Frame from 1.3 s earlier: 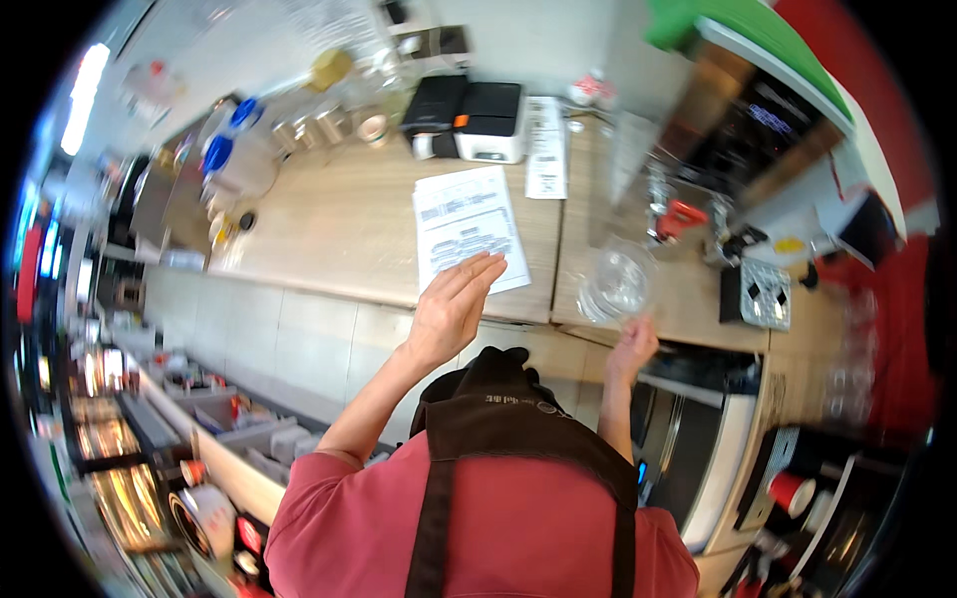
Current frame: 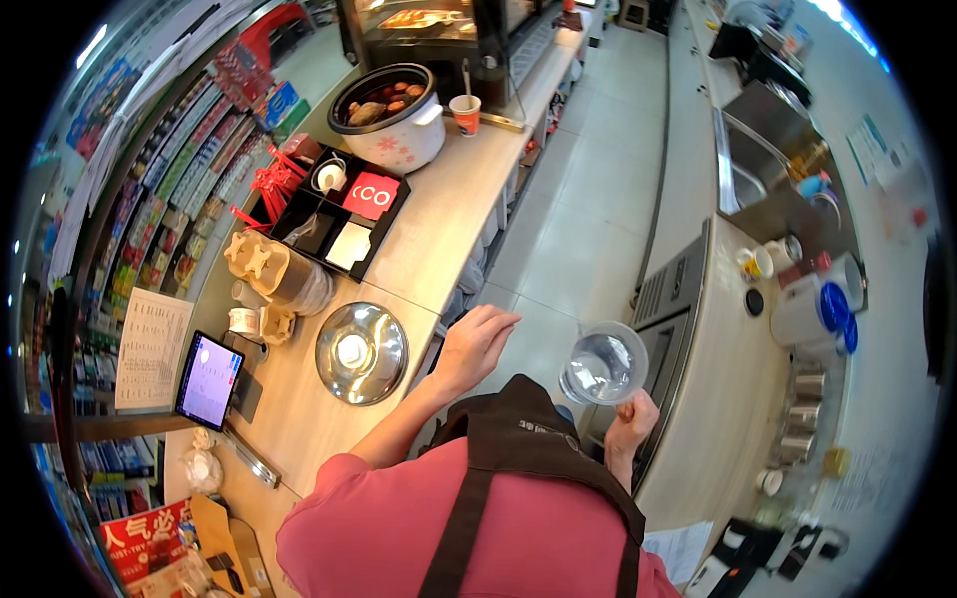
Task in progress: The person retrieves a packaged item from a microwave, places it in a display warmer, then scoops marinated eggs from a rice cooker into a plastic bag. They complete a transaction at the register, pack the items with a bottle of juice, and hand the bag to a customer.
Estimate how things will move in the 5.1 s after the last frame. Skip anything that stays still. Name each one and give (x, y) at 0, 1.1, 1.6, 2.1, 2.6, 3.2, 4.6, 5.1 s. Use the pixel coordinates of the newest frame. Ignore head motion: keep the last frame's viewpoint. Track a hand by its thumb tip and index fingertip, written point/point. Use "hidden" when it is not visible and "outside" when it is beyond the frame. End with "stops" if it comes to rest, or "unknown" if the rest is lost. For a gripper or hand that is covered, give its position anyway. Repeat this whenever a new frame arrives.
clear plastic measuring jug: (604, 365) (419, 186) stops
left hand: (510, 329)/(516, 318) (400, 267)/(392, 255) (402, 245)/(390, 235) (402, 245)/(391, 236) (402, 239)/(390, 230) (402, 226)/(392, 216) stops
right hand: (639, 394)/(631, 415) (457, 153)/(453, 158) (417, 101)/(405, 109) (414, 105)/(403, 115) (418, 68)/(400, 77) (478, 30)/(489, 31) (481, 28)/(491, 30) (467, 44)/(471, 43)

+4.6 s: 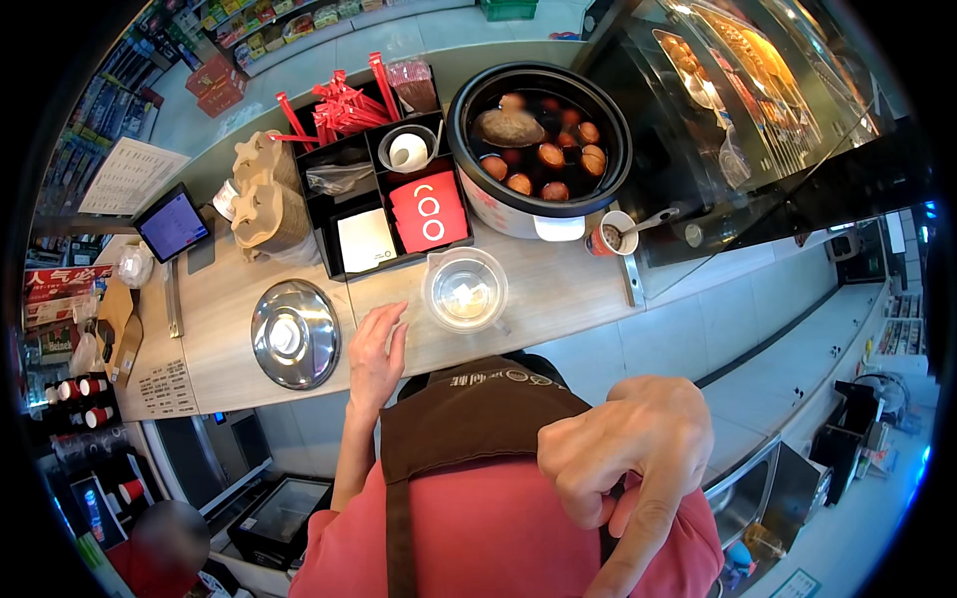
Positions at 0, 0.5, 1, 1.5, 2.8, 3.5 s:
left hand: (402, 325)/(404, 304) (398, 326)/(400, 306) (398, 328)/(400, 306) (395, 333)/(394, 312) (400, 331)/(402, 309) (474, 356)/(490, 339)
right hand: (621, 544)/(591, 591) (609, 479)/(587, 521) (597, 411)/(553, 413) (580, 182)/(557, 173) (588, 523)/(560, 581) (600, 449)/(590, 428)

